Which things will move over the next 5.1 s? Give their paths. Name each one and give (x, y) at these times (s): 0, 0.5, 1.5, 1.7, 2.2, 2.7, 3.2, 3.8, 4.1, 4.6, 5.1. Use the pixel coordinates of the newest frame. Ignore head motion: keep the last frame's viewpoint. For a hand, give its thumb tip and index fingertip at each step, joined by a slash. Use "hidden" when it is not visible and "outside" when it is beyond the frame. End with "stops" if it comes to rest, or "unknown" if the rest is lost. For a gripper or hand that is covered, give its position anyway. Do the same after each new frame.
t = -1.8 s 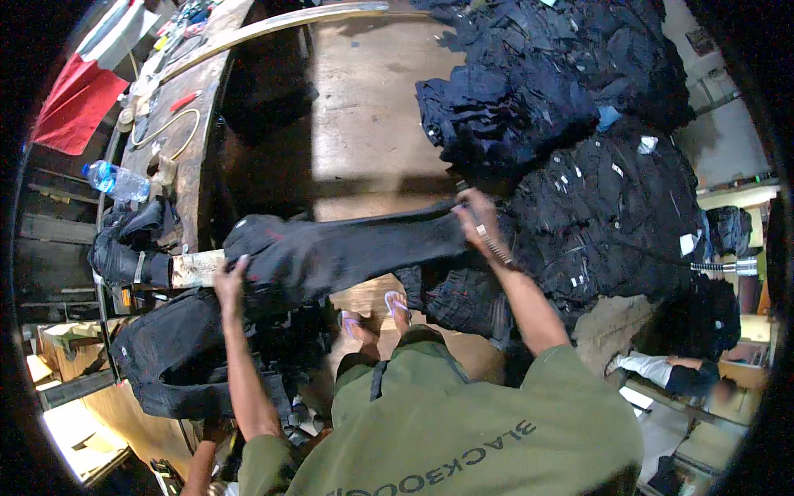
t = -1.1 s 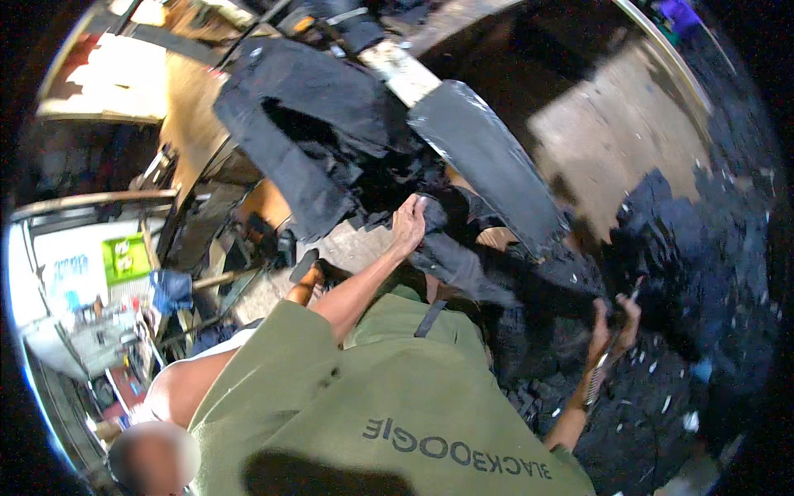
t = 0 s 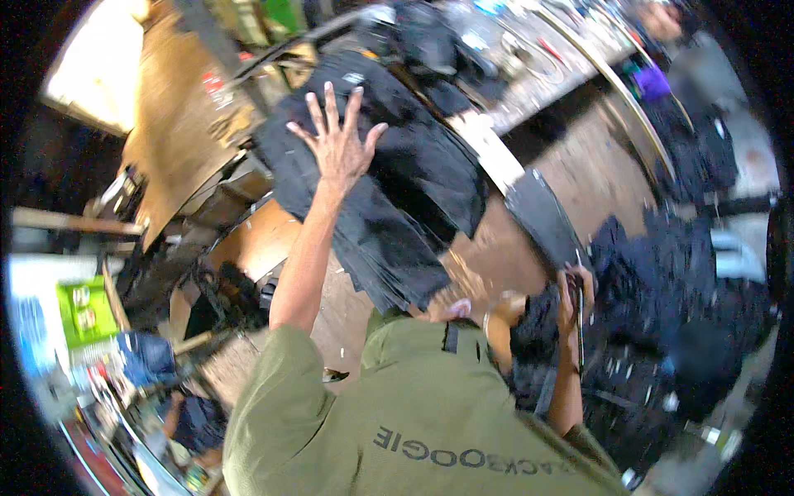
black flex-shaft rotary tool: (578, 304) (566, 348) (581, 341) (597, 350) (588, 319) (597, 331) (600, 290) (583, 266) (573, 247) (577, 243) (589, 257)
black jeans: (378, 192) (368, 177) (383, 167) stops
black jeans with patterned pocket: (540, 347) (540, 347) (540, 347) (540, 347) (568, 339) (567, 329) (570, 330) (523, 227) (521, 224) (520, 233) (523, 227)
left hand: (368, 122)/(343, 90) (344, 110)/(328, 81) (554, 328)/(559, 318) (567, 359)/(579, 338) (562, 333)/(566, 314) (561, 345)/(560, 329) (555, 311)/(550, 301) (526, 209)/(516, 154) (531, 203)/(515, 163) (546, 199)/(529, 184) (556, 213)/(551, 175)
right hand: (563, 273)/(571, 267) (557, 326)/(564, 324) (580, 324)/(596, 328) (594, 331)/(603, 335) (584, 303)/(593, 306) (597, 318)/(606, 317) (595, 274)/(601, 275) (570, 252)/(583, 248) (560, 231)/(576, 229) (559, 225)/(578, 223) (579, 241)/(583, 236)

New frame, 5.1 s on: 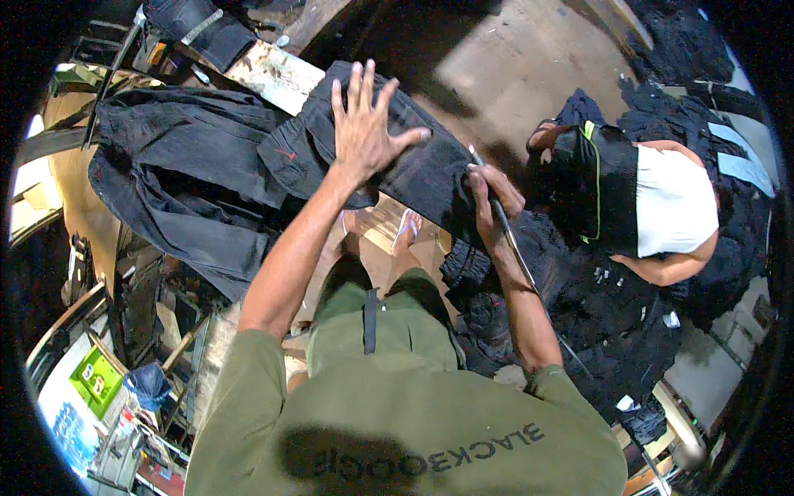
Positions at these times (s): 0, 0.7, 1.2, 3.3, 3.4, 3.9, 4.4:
black flex-shaft rotary tool: (493, 198) (456, 169) (461, 176) (471, 182) (465, 184) (470, 183) (478, 188)
black jeans with patterned pocket: (403, 155) (382, 157) (387, 166) (397, 176) stops
left hand: (425, 134)/(399, 78) (422, 113)/(383, 67) (424, 115)/(387, 70) (441, 123)/(403, 89) stops
right hand: (470, 175)/(479, 164) (435, 161)/(437, 142) (439, 163)/(441, 146) (450, 166)/(452, 150) (447, 170)/(446, 154) (452, 169)/(453, 152) (459, 172)/(461, 157)

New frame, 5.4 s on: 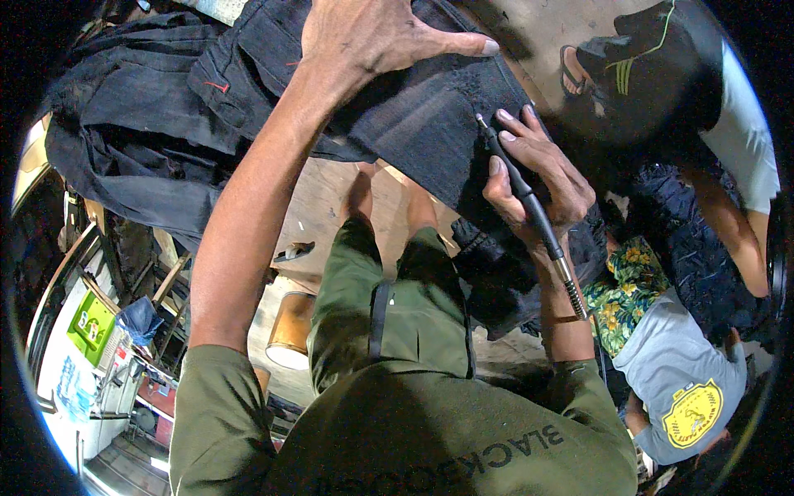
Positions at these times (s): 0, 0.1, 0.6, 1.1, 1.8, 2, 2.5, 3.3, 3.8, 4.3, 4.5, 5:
black flex-shaft rotary tool: (519, 185) (534, 186) (607, 243) (670, 248) (492, 184) (511, 178) (465, 161) (454, 185) (439, 181) (445, 175) (444, 175) (458, 171)
black jeans with patterned pocket: (409, 114) (407, 111) (405, 74) (564, 272) (393, 49) (378, 55) (356, 23) (383, 49) (381, 52) stops
left hand: (482, 54)/outside (481, 40)/outside (256, 40)/(242, 23) (563, 161)/(540, 151) (285, 5)/outside (312, 16)/outside (292, 15)/outside outside outside stops
right hand: (495, 151)/(502, 131) (514, 152)/(522, 129) (583, 209)/(600, 200) (678, 217)/(695, 215) (475, 176)/(479, 158) (469, 156)/(495, 134) (395, 127)/(453, 93) (420, 160)/(418, 130) (418, 149)/(410, 123) (419, 155)/(411, 130) (421, 150)/(413, 124) (428, 146)/(423, 119)

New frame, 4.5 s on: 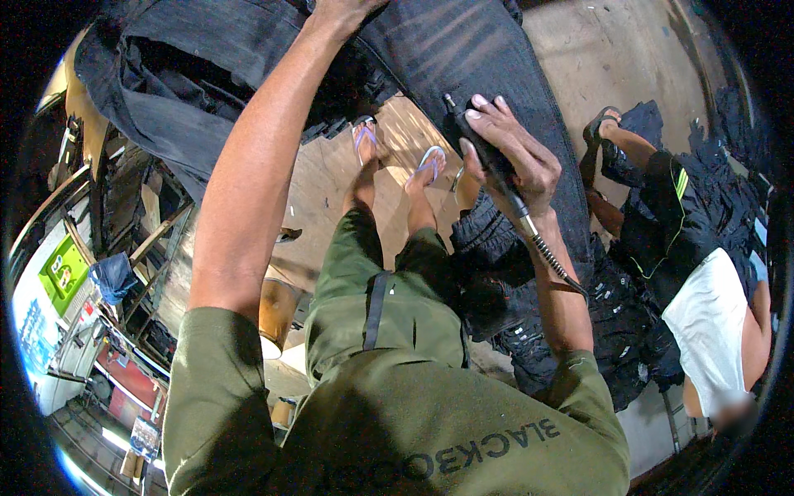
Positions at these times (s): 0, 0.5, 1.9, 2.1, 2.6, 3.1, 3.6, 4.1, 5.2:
black flex-shaft rotary tool: (489, 156) (501, 154) (516, 168) (497, 163) (508, 175) (586, 272) (621, 390) (587, 349) (498, 353)
black jeans with patterned pocket: (453, 56) (451, 55) (448, 69) (447, 63) (447, 69) (466, 53) (566, 306) (523, 288) hidden
left hand: outside outside outside outside outside outside (555, 221)/(543, 200) (482, 183)/(474, 184) unknown
right hand: (471, 133)/(475, 109) (478, 132)/(485, 107) (497, 145)/(505, 122) (478, 145)/(481, 120) (487, 147)/(494, 129) (588, 228)/(598, 228) (644, 361)/(647, 369) (599, 319)/(610, 319) (468, 284)/(512, 286)

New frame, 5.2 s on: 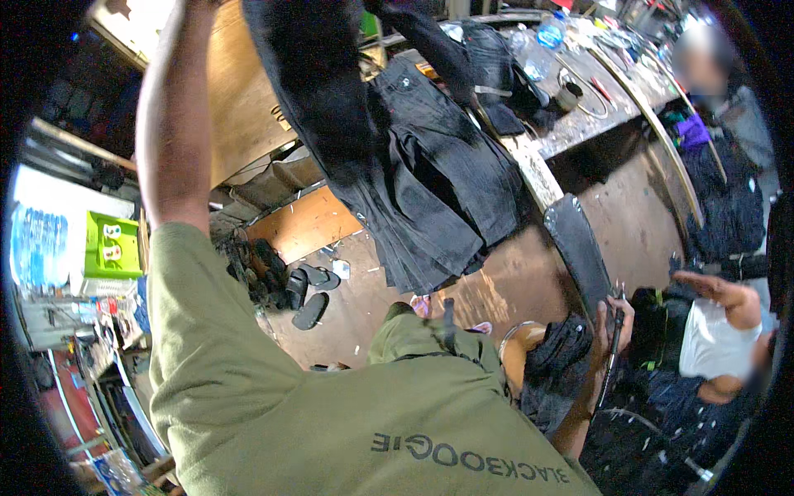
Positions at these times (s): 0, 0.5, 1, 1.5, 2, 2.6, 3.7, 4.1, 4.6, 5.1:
black flex-shaft rotary tool: (617, 329) (579, 364) (572, 370) (601, 397) (594, 351) (616, 361) (624, 285) (603, 249) (598, 264) (603, 243)
black jeans with patterned pocket: (323, 81) (431, 169) (426, 174) (431, 160) stops
black jeans with red stitching: (556, 372) (556, 372) (556, 372) (556, 372) (556, 372) (562, 370) (569, 342) (535, 230) (532, 237) (533, 227)
left hand: outside (470, 258)/(484, 245) (460, 236)/(469, 195) (462, 233)/(464, 197) (569, 365)/(573, 344) (585, 373)/(590, 359) (597, 298)/(587, 296) (540, 186)/(533, 163) (547, 204)/(533, 193) (557, 181)/(553, 147)
right hand: (604, 305)/(616, 300) (575, 339)/(581, 337) (564, 349)/(572, 346) (597, 373)/(609, 377) (588, 340)/(607, 339) (608, 339)/(616, 341) (618, 266)/(623, 263) (592, 224)/(601, 225) (584, 245)/(603, 245) (590, 227)/(602, 228)

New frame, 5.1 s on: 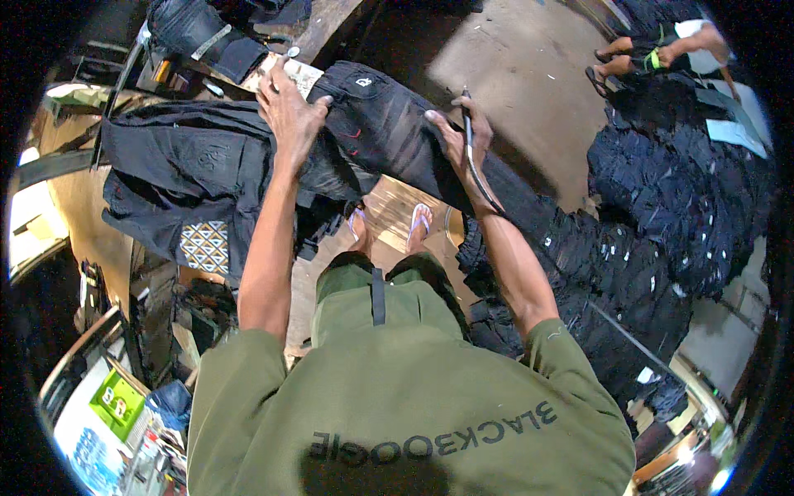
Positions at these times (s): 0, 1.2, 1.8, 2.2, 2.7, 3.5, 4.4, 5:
black flex-shaft rotary tool: (468, 126) (461, 165) (463, 167) (462, 168) (463, 168) (470, 165) (480, 174) (468, 173)
black jeans with red stitching: (385, 130) (391, 166) (395, 168) (396, 171) stops
left hand: (341, 95)/(304, 60) (421, 115)/(392, 72) (438, 119)/(398, 88) stops
right hand: (435, 117)/(459, 105) (443, 157)/(443, 143) (446, 158)/(444, 143) (445, 159)/(444, 145) (448, 157)/(447, 143) (451, 157)/(451, 143) (461, 162)/(460, 150) (452, 165)/(451, 149)

